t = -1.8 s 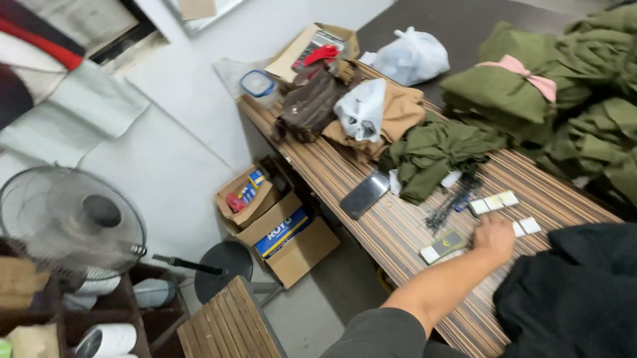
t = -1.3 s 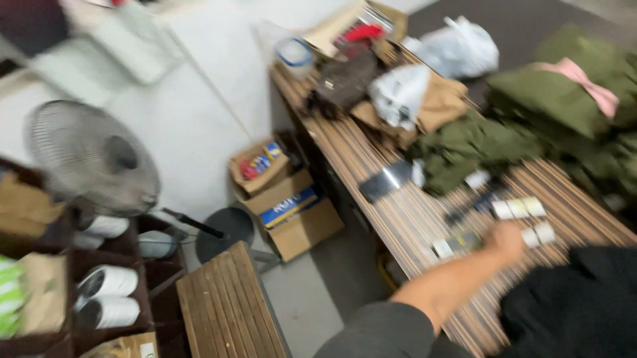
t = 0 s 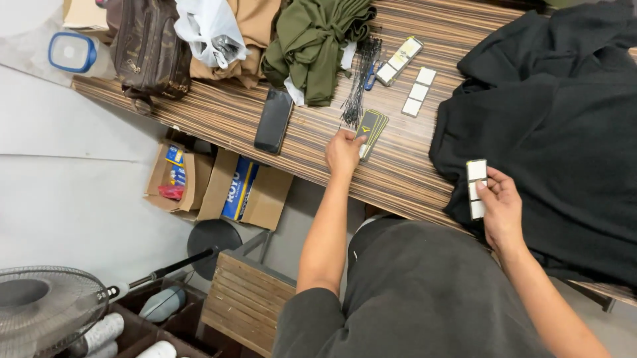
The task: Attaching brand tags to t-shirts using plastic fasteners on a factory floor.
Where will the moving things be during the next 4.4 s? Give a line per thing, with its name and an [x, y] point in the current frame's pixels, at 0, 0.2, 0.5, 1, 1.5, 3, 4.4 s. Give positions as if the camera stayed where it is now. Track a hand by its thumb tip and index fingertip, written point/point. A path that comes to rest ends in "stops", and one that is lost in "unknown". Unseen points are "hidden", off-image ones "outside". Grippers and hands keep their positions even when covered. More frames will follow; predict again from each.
tag with three white squares: [477, 189] [469, 190] [459, 184] [445, 167] hidden hidden hidden
black and yellow brand tag: [366, 133] [361, 134] [365, 134] [430, 170] [426, 205] [506, 205] outside
thin black plastic fastener: hidden hidden hidden hidden hidden [490, 169] outside
left hand: [364, 137]/[353, 140] [354, 132]/[350, 143] [359, 138]/[360, 140] [422, 171]/[414, 179] [354, 105]/[346, 105] [485, 159]/[479, 151] outside
right hand: [480, 183]/[486, 171] [471, 184]/[476, 176] [460, 177]/[465, 168] [436, 170]/[440, 163] [430, 200]/[430, 191] [511, 199]/[499, 189] outside

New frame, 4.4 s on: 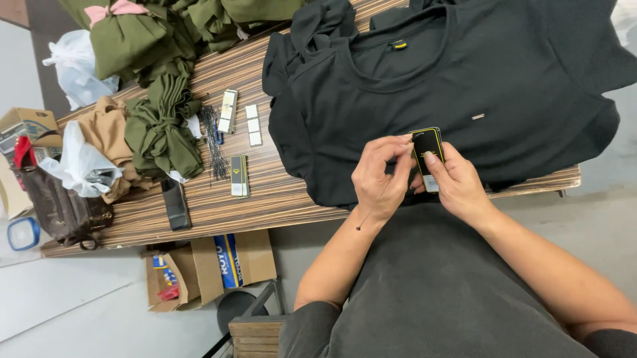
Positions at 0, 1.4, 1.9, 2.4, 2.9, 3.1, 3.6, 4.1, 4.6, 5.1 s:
tag with three white squares: hidden [444, 143] [435, 150] [436, 148] [457, 123] [447, 142] [444, 176] [434, 160] [435, 168] [428, 166]
black and yellow brand tag: [429, 159] [433, 154] [426, 155] [434, 168] [443, 181] [432, 170] [423, 182] [433, 172] [430, 178] [427, 173]
thin black plastic fastener: [383, 174] hidden hidden hidden [370, 170] [368, 176] [364, 193] [359, 214] [361, 218] [355, 177]
left hand: [411, 147]/[407, 148] [420, 135]/[413, 138] [413, 134]/[406, 121] [420, 155]/[415, 148] [418, 160]/[415, 154] [407, 148]/[403, 144] [415, 163]/[413, 162] [420, 174]/[413, 171] [420, 170]/[411, 168] [424, 169]/[415, 166]
right hand: [425, 155]/[413, 158] [429, 148]/[415, 145] [424, 154]/[418, 147] [442, 147]/[428, 137] [456, 128]/[479, 113] [444, 150]/[457, 128] [449, 170]/[427, 158] [441, 161]/[431, 152] [438, 176]/[430, 165] [433, 178]/[424, 166]

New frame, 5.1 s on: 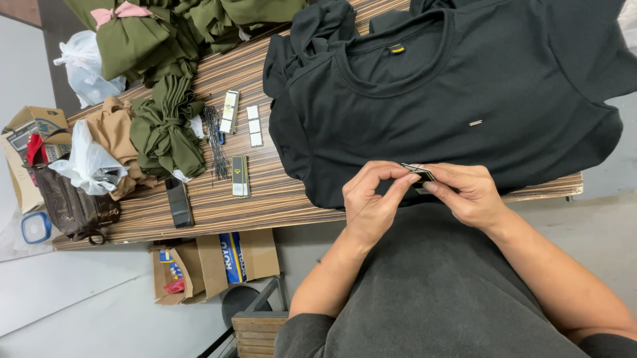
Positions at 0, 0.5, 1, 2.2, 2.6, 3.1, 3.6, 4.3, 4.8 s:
tag with three white squares: [420, 170] hidden hidden [412, 137] [419, 125] [427, 110] stops
black and yellow brand tag: [419, 177] [424, 173] [429, 166] [419, 123] [404, 118] [411, 105] stops
thin black plastic fastener: [347, 180] [344, 147] hidden [393, 97] [392, 75] [402, 61] [393, 60] stops
left hand: [415, 173]/[405, 170] [416, 155]/[401, 140] [416, 155]/[407, 147] [388, 101]/[380, 94] [381, 76]/[371, 67] [378, 64]/[383, 62] stops
right hand: [426, 181]/[417, 170] [420, 170]/[411, 160] [425, 160]/[418, 150] [417, 80]/[411, 84] [405, 73]/[401, 66] [423, 46]/[412, 53] [400, 35]/[406, 60] [395, 33]/[401, 46] [399, 36]/[406, 50]

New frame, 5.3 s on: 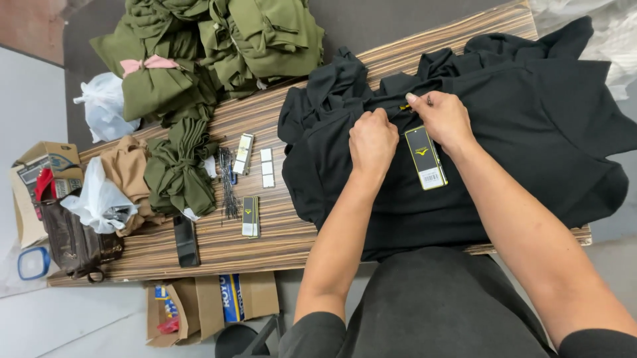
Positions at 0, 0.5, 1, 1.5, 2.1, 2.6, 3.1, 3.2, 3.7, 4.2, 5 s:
black and yellow brand tag: [424, 157] [423, 157] [421, 156] [421, 155] [422, 160] [421, 162] [418, 164] [418, 166] [412, 163] [409, 157] [418, 157]
left hand: [381, 124]/[383, 127] [384, 120]/[386, 119] [384, 122]/[386, 120] [387, 115]/[390, 116] [402, 115]/[401, 113] [413, 89]/[409, 94] [421, 102]/[418, 99] [421, 103]/[417, 98] [415, 100]/[415, 94] [413, 97]/[409, 94] [422, 102]/[416, 101]
right hand: [410, 98]/[415, 109] [408, 97]/[413, 108] [409, 96]/[413, 107] [410, 98]/[414, 108] [411, 104]/[414, 110] [413, 109]/[414, 110] [416, 109]/[415, 109] [415, 111]/[414, 110] [410, 110]/[408, 105] [425, 107]/[412, 103] [420, 107]/[419, 105]

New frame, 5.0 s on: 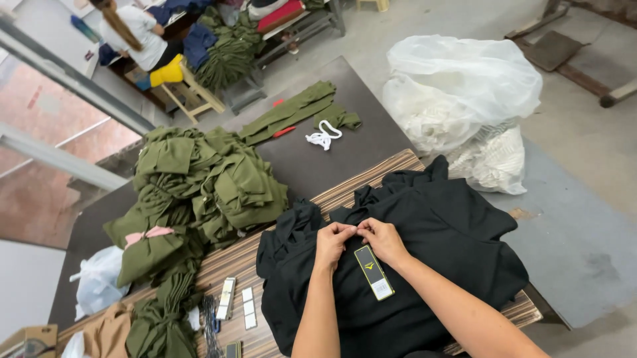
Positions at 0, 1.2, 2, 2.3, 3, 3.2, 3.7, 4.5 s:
left hand: [356, 227]/[353, 227] [358, 227]/[354, 228] [354, 228]/[353, 231] [356, 229]/[355, 231] [360, 231]/[356, 231] [359, 227]/[354, 225] [331, 340]/[306, 330] outside
right hand: [358, 231]/[357, 230] [361, 231]/[362, 216] [363, 233]/[359, 235] [365, 232]/[360, 235] [362, 231]/[357, 232] [363, 229]/[358, 228] [484, 299]/[499, 274] [545, 261]/[548, 266]

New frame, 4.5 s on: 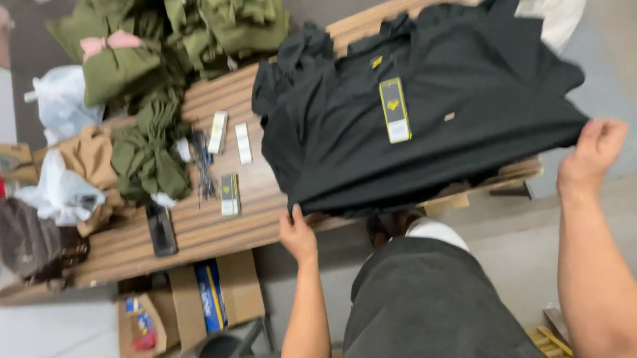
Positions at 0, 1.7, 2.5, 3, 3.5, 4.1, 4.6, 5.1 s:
black and yellow brand tag: [394, 110] hidden [589, 97] [589, 97] [589, 97] [589, 97] [589, 97] hidden
black t-shirt: [423, 119] outside [620, 119] [620, 119] [620, 119] [620, 119] [620, 119] hidden
black t-shirt: hidden [447, 103] [447, 103] [447, 103] [454, 131] [460, 121] [437, 185] [455, 130]
left hand: [295, 208]/[301, 216] [584, 155]/[577, 150] [503, 236]/[501, 233] [395, 191]/[369, 179] [377, 218]/[377, 199] [350, 160]/[329, 138] [204, 217]/[189, 205] [281, 33]/[241, 10]
right hand: [594, 122]/[591, 129] outside [616, 205]/[608, 195] [550, 85]/[545, 79] [579, 159]/[583, 126] [580, 140]/[571, 124] unknown

